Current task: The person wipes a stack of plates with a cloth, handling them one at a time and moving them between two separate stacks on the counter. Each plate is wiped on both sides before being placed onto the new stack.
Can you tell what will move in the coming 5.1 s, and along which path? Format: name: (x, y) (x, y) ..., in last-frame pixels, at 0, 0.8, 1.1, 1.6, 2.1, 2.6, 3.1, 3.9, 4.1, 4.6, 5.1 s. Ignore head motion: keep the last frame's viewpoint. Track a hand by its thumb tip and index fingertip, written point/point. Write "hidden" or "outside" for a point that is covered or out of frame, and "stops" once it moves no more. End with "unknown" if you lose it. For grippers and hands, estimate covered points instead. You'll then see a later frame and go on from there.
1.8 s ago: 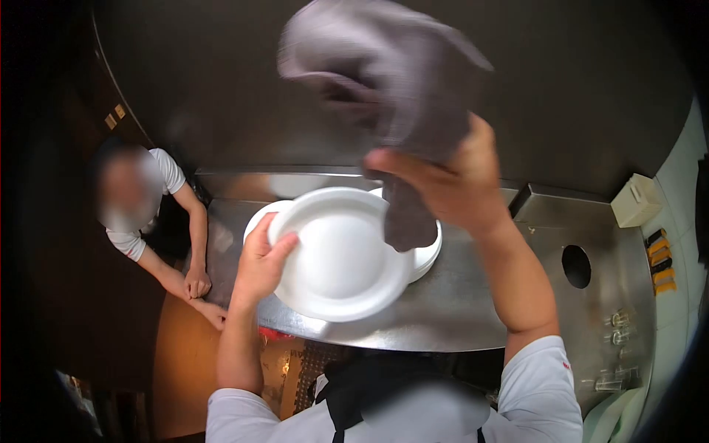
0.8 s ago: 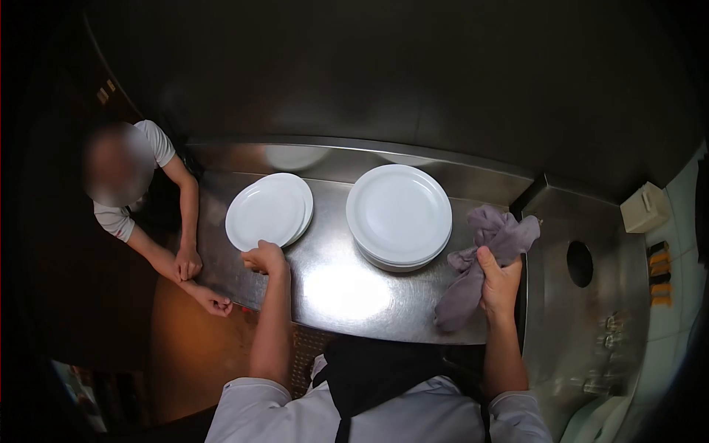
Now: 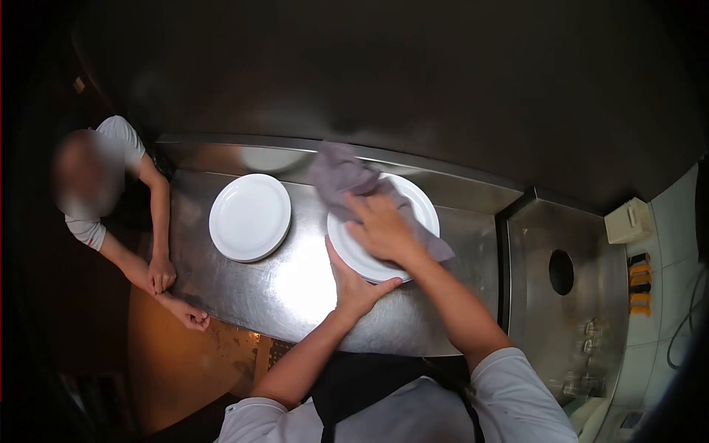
grey-purple cloth: (360, 194) (363, 228) (393, 174) (366, 240) (363, 222) (430, 214) (471, 206) (380, 237) (351, 293) (370, 275) (419, 249)
white plate: (382, 226) (382, 226) (382, 226) (382, 226) (382, 226) (376, 223) (398, 207) (351, 298) (317, 274) (339, 271) (387, 193)
left hand: (395, 280)/(328, 240) (397, 283)/(353, 237) (402, 281)/(328, 241) (397, 286)/(341, 236) (401, 281)/(332, 238) (347, 213)/(328, 196) (361, 185)/(347, 181) (364, 248)/(379, 252) (346, 245)/(361, 247) (336, 216)/(349, 221) (343, 213)/(319, 177)
right hand: (351, 229)/(354, 196) (331, 256)/(325, 221) (388, 180)/(399, 150) (358, 271)/(351, 245) (345, 243)/(341, 227) (421, 234)/(435, 205) (456, 221)/(468, 199) (375, 293)/(377, 262) (347, 335)/(352, 300) (367, 303)/(364, 281) (428, 208)/(434, 195)

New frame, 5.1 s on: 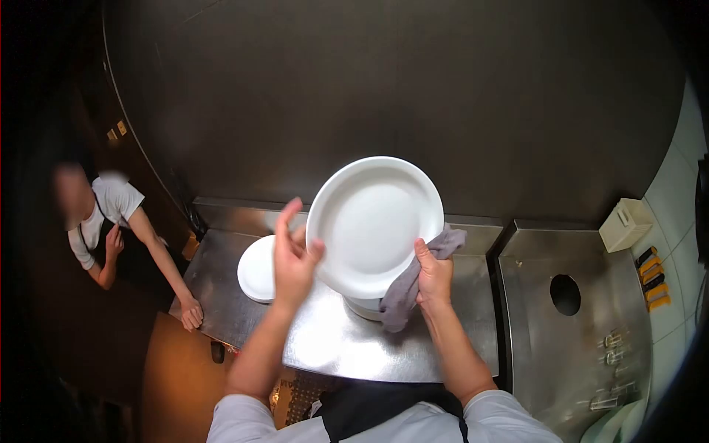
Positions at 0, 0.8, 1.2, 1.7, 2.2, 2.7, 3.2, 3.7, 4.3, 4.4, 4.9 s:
grey-purple cloth: (412, 282) (360, 179) (435, 199) (423, 226) (411, 228) (373, 265) (348, 249) (380, 229) (386, 221) (394, 192) (382, 243)
white plate: (374, 227) (357, 260) (274, 251) (269, 256) (275, 248) stops
left hand: (332, 238)/(309, 209) (327, 247)/(328, 233) (255, 263)/(248, 258) (255, 274)/(243, 276) (331, 267)/(293, 255) (393, 299)/(349, 263) (394, 288)/(346, 258) (393, 292)/(358, 266) (388, 287)/(358, 268) (389, 290)/(358, 268) (387, 294)/(352, 262)
right hand: (415, 239)/(421, 230) (360, 203)/(362, 178) (439, 177)/(440, 177) (432, 206)/(431, 206) (404, 213)/(416, 206) (372, 284)/(367, 268) (345, 264)/(343, 246) (387, 243)/(383, 227) (394, 208)/(395, 201) (394, 196)/(402, 185) (361, 252)/(379, 222)

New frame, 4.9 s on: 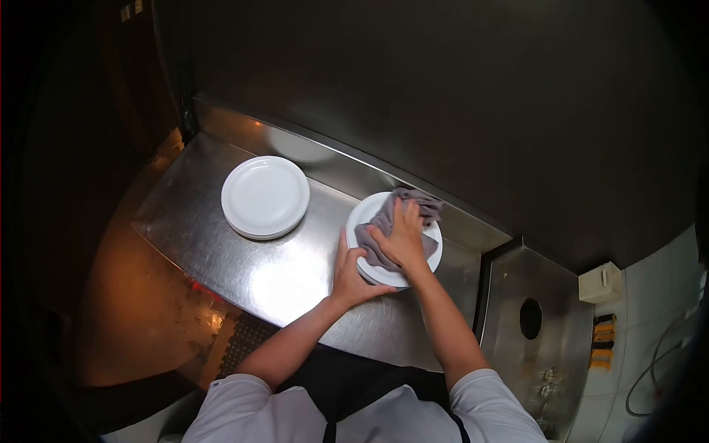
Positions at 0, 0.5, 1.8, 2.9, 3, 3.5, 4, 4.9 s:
grey-purple cloth: (397, 227) (420, 272) (452, 292) (369, 301) (379, 294) (416, 322) (418, 276) (450, 270)
white plate: (394, 238) (394, 238) (394, 300) (370, 260) (380, 272) (388, 246) (439, 198) (407, 305)
left hand: (391, 290)/(361, 244) (382, 274)/(349, 230) (397, 227)/(421, 238) (369, 234)/(385, 261) (369, 236)/(386, 263) (363, 180)/(362, 199) (411, 232)/(396, 200) (393, 295)/(408, 271)
right hand: (371, 231)/(400, 201) (413, 280)/(417, 250) (441, 274)/(446, 232) (351, 361)/(361, 335) (364, 335)/(382, 298) (389, 338)/(441, 276) (453, 251)/(445, 240) (427, 285)/(430, 240)

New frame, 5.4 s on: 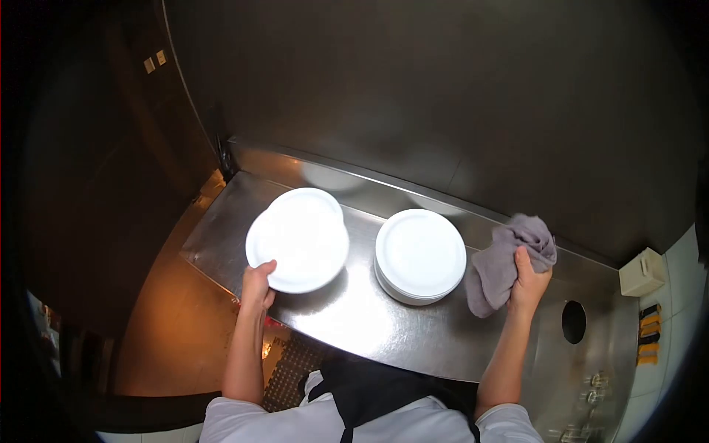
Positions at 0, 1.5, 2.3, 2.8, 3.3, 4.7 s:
grey-purple cloth: (507, 258) (402, 240) (442, 259) (398, 237) (423, 262) (479, 264)
white plate: (297, 248) (296, 225) stops
white plate: (420, 253) (420, 253) (420, 253) (420, 253) (420, 253) (446, 251)
left hand: (276, 262)/(277, 252) (422, 308)/(421, 296) (420, 308)/(400, 273) (417, 305)/(373, 255) (419, 308)/(371, 259) (414, 240)/(398, 221)
right hand: (518, 245)/(530, 233) (395, 267)/(390, 240) (459, 252)/(459, 251) (388, 264)/(394, 232) (442, 282)/(436, 251) (475, 269)/(492, 257)

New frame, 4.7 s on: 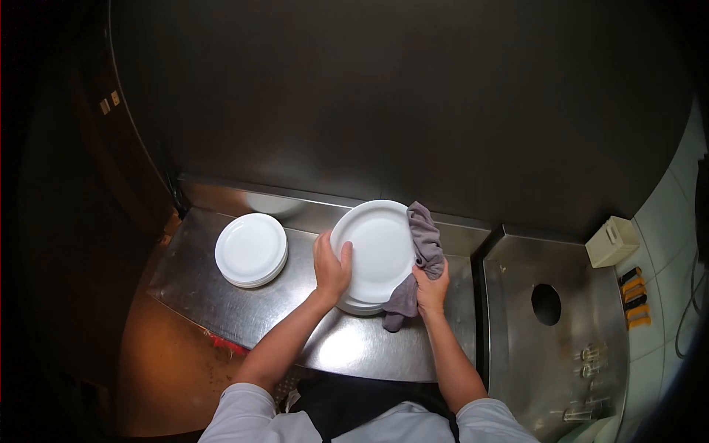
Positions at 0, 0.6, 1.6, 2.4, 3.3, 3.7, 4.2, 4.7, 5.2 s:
grey-purple cloth: (419, 260) (355, 314) (303, 271) (360, 277) (397, 249) (414, 218) (417, 269) (419, 276) (413, 219)
white plate: (376, 251) (341, 259) (314, 317) (337, 287) (340, 276) (309, 284) (231, 268) (247, 250) (249, 246)
left hand: (347, 246)/(331, 230) (317, 229)/(328, 236) (349, 267)/(360, 282) (319, 236)/(329, 248) (315, 267)/(316, 246) (267, 281)/(263, 270) (218, 286)/(206, 282) (231, 271)/(218, 273) (343, 300)/(298, 272)
right hand: (414, 266)/(431, 252) (362, 321)/(377, 290) (314, 306)/(326, 254) (357, 316)/(355, 277) (376, 264)/(392, 227) (412, 229)/(432, 207) (430, 255)/(435, 244) (434, 260)/(438, 248) (401, 221)/(435, 208)

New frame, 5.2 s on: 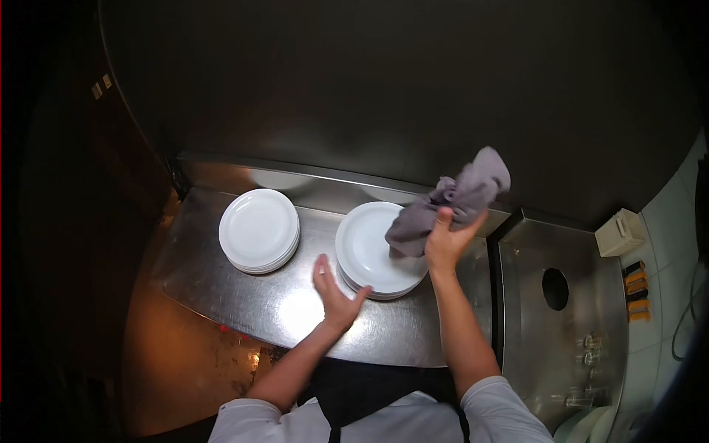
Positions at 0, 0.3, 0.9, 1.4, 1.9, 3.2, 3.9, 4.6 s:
grey-purple cloth: (449, 205) (392, 209) (397, 241) (376, 274) (380, 236) (388, 276) (399, 274) (419, 240)
left hand: (364, 286)/(317, 258) (387, 295)/(329, 253) (388, 295)/(330, 249) (386, 299)/(361, 256) (375, 291)/(321, 250) (382, 295)/(335, 255) (369, 291)/(338, 252) (360, 233)/(351, 221)
right hand: (438, 208)/(469, 193) (379, 234)/(397, 204) (397, 263)/(397, 235) (396, 286)/(379, 263) (398, 243)/(381, 225) (384, 298)/(377, 264) (396, 296)/(392, 261) (418, 257)/(432, 226)

